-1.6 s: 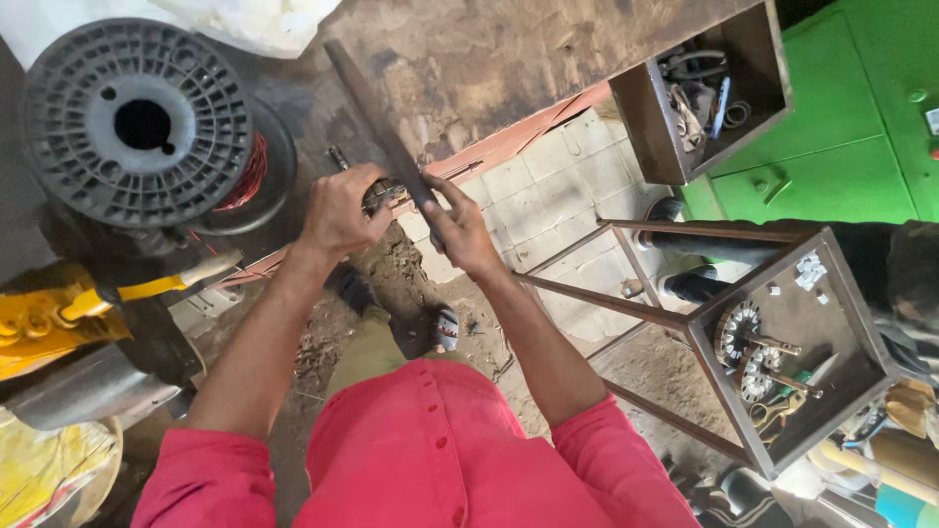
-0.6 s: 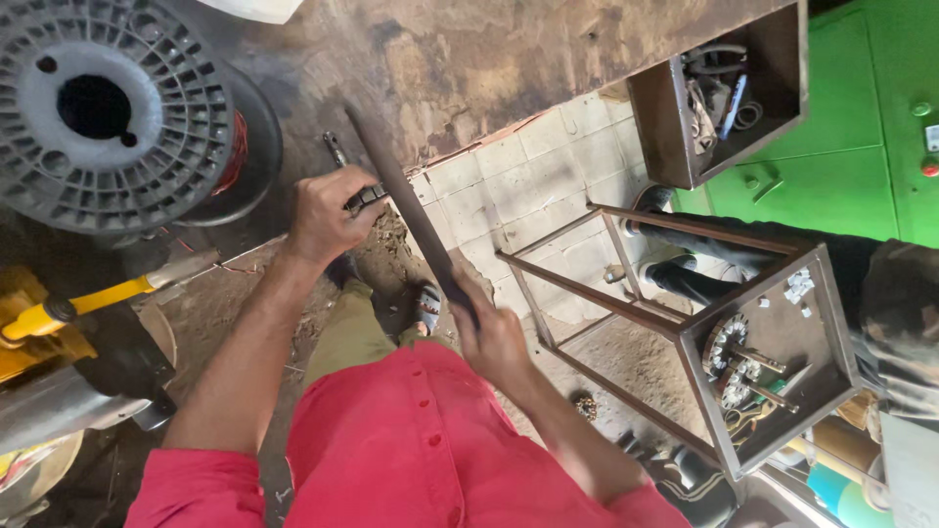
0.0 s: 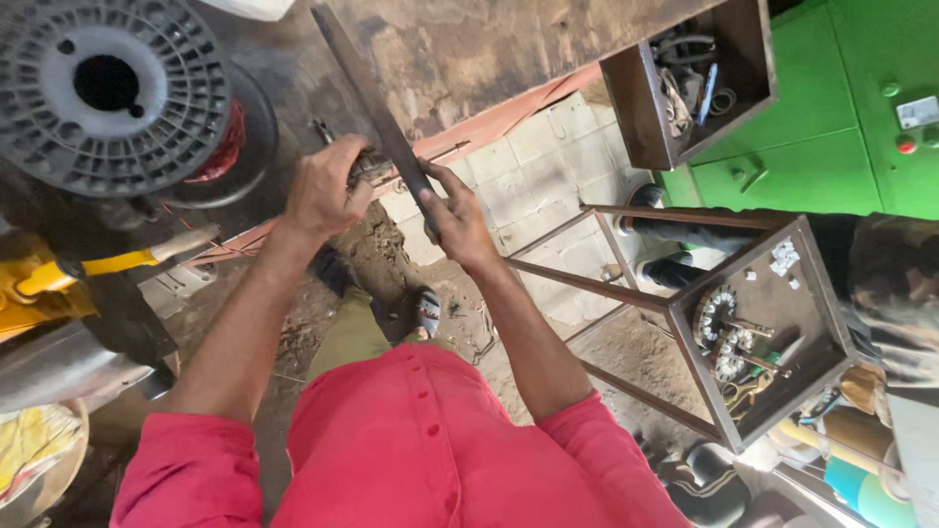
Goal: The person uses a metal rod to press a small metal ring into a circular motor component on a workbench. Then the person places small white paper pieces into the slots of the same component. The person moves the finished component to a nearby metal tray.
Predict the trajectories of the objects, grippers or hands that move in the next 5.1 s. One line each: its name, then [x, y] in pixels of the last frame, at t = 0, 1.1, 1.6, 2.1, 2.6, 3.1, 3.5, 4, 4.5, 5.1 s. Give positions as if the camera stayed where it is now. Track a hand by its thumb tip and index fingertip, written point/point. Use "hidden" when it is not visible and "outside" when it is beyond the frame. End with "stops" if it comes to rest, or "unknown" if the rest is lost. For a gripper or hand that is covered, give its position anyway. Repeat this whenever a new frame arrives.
long metal file: [376, 117] [442, 163] [521, 100] [623, 15] outside outside stops
round slotted motor stator with shaft: [370, 169] [352, 185] [379, 170] [465, 52] [467, 157] [479, 310] [507, 369] [525, 376] [544, 378] [537, 366]
brown rag: hidden outside outside outside outside outside outside [422, 53] [283, 6] [284, 126]
left hand: [369, 191]/[368, 162] [373, 182]/[359, 178] [385, 170]/[374, 160] [459, 57]/[445, 42] [466, 165]/[447, 161] [475, 316]/[466, 323] [502, 371]/[493, 379] [523, 388]/[516, 394] [545, 390]/[543, 395] [536, 374]/[530, 382]
right hand: [425, 206]/[422, 178] [457, 241]/[472, 202] [535, 172]/[564, 130] [672, 43]/[701, 8] outside outside outside [430, 39]/[396, 35] [262, 40]/[220, 29] [311, 171]/[265, 164]

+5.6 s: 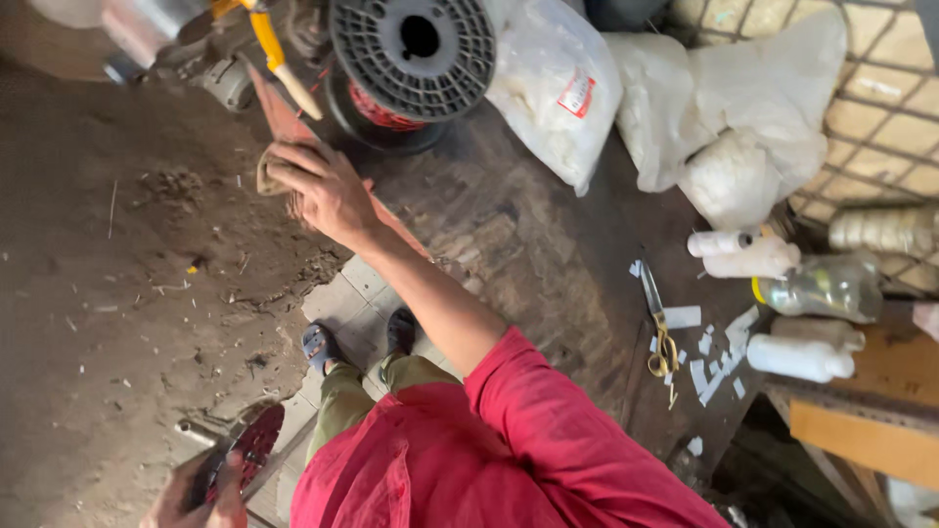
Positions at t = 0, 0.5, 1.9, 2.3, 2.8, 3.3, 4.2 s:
round slotted motor stator with shaft: [239, 452] [287, 352] [501, 203] [499, 203] [493, 209] [467, 224] [503, 227]
brown rag: [282, 173] [575, 336] [613, 393] stops
white plastic bag with red label: [555, 91] [555, 91] [555, 91] [555, 91] [551, 90] [537, 109] [534, 120]
left hand: [228, 459]/[219, 455] [289, 309]/[278, 300] [513, 196]/[498, 184] [513, 195]/[499, 184] [507, 194]/[495, 186] [473, 203]/[466, 197] [525, 207]/[516, 191]
right hand: [310, 181]/[287, 167] [565, 352]/[572, 330] outside outside [565, 185]/[575, 158] [493, 140]/[505, 117] [504, 144]/[510, 134]

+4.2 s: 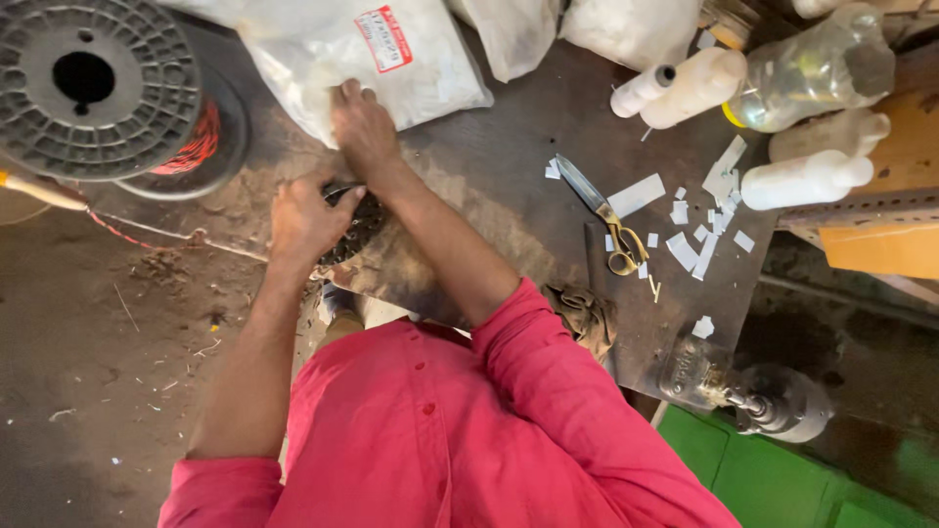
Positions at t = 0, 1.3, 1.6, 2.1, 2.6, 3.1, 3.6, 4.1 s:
round slotted motor stator with shaft: [349, 220] [356, 211] [352, 207] [355, 216] [352, 213] [377, 234] [367, 242] [440, 237]
bunch of small white paper pieces: hidden hidden hidden hidden [457, 161] [506, 210] stops
small white paper piece: hidden hidden hidden hidden [365, 137] [365, 137] [403, 177] [459, 177]
left hand: [360, 188]/[346, 173] [364, 193]/[346, 175] [361, 193]/[346, 179] [364, 194]/[346, 181] [361, 192]/[345, 179] [383, 212]/[373, 206] [362, 221]/[353, 215] [441, 216]/[437, 214]
right hand: [337, 111]/[337, 96] [325, 87]/[322, 70] [330, 86]/[310, 59] [327, 108]/[308, 75] [444, 159]/[448, 143] [535, 220]/[530, 198] [413, 211]/[396, 187] [492, 348]/[486, 330]

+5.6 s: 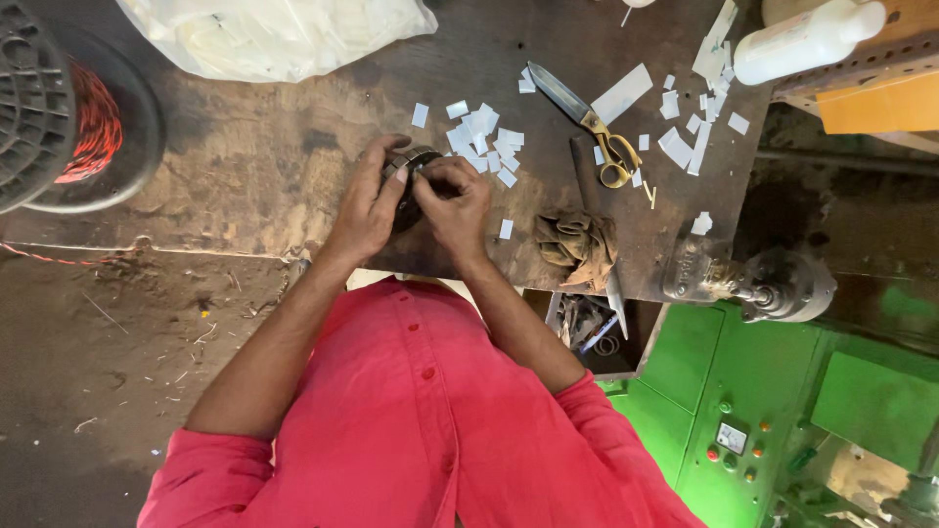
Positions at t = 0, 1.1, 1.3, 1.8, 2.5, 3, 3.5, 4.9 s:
small white paper piece: [506, 229] [502, 227] [501, 227] [466, 217] [456, 202] [438, 186] [422, 165] hidden
left hand: [402, 171]/[403, 140] [417, 172]/[381, 129] [416, 171]/[378, 128] [417, 169]/[379, 120] [413, 174]/[373, 126] [415, 171]/[409, 146] [397, 174]/[412, 156] [404, 177]/[387, 136]
right hand: [424, 179]/[427, 176] [506, 241]/[508, 224] [495, 231]/[502, 213] [464, 227]/[467, 214] [456, 215]/[458, 199] [439, 201]/[442, 187] [423, 171]/[428, 176] [441, 160]/[455, 144]

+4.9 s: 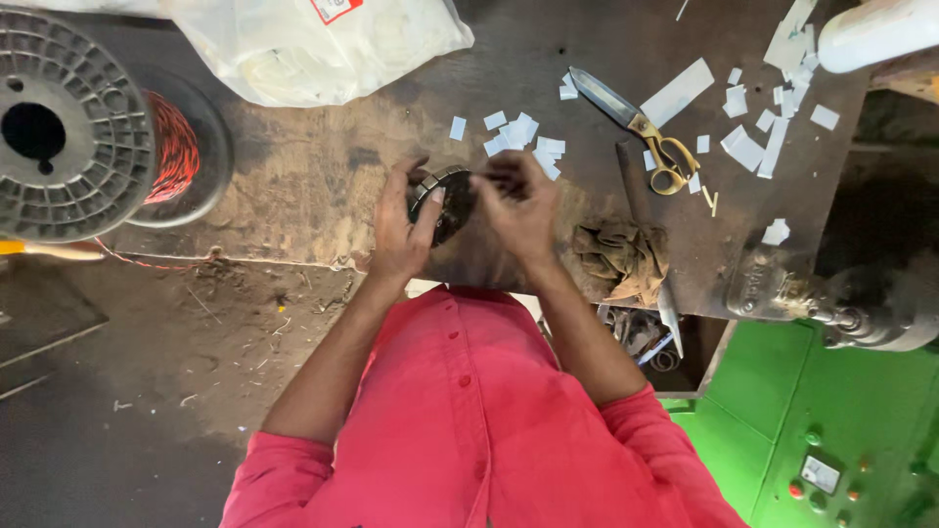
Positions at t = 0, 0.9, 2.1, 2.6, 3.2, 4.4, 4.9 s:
small white paper piece: hidden [512, 198] [448, 187] hidden hidden hidden hidden
small white paper piece: hidden hidden hidden hidden [531, 169] [468, 194] [445, 194]
left hand: [437, 194]/[422, 156] [442, 191]/[412, 148] [430, 180]/[432, 152] [430, 182]/[428, 154] [447, 191]/[418, 151] [435, 184]/[437, 166] [432, 185]/[442, 165]
right hand: [474, 177]/[488, 161] [515, 204]/[517, 189] [450, 187]/[455, 194] [451, 197]/[453, 187] [534, 166]/[538, 144] [469, 214]/[472, 200] [451, 197]/[455, 203]

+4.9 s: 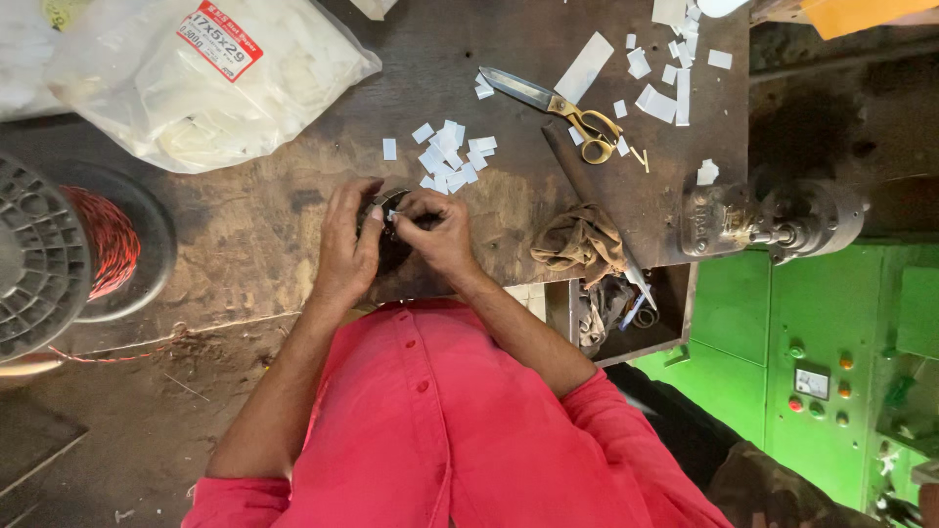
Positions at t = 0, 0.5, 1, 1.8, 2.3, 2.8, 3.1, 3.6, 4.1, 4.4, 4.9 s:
small white paper piece: hidden hidden [456, 179] [421, 199] [396, 212] [389, 211] [385, 210] hidden hidden hidden hidden
left hand: [375, 210]/[380, 190] [374, 207]/[374, 188] [392, 218]/[367, 187] [391, 218]/[372, 183] [373, 221]/[380, 206] [371, 214]/[367, 192] [370, 215]/[364, 190] [392, 210]/[360, 185] [390, 213]/[365, 185] [387, 199]/[381, 191] [386, 202]/[380, 196]
right hand: [398, 217]/[403, 221] [401, 217]/[402, 209] [460, 180]/[461, 164] [507, 273]/[493, 261] [404, 224]/[405, 216] [391, 211]/[397, 209] [396, 220]/[395, 210] [469, 164]/[470, 150] [481, 164]/[480, 153] [493, 168]/[492, 161] [506, 156]/[506, 149]

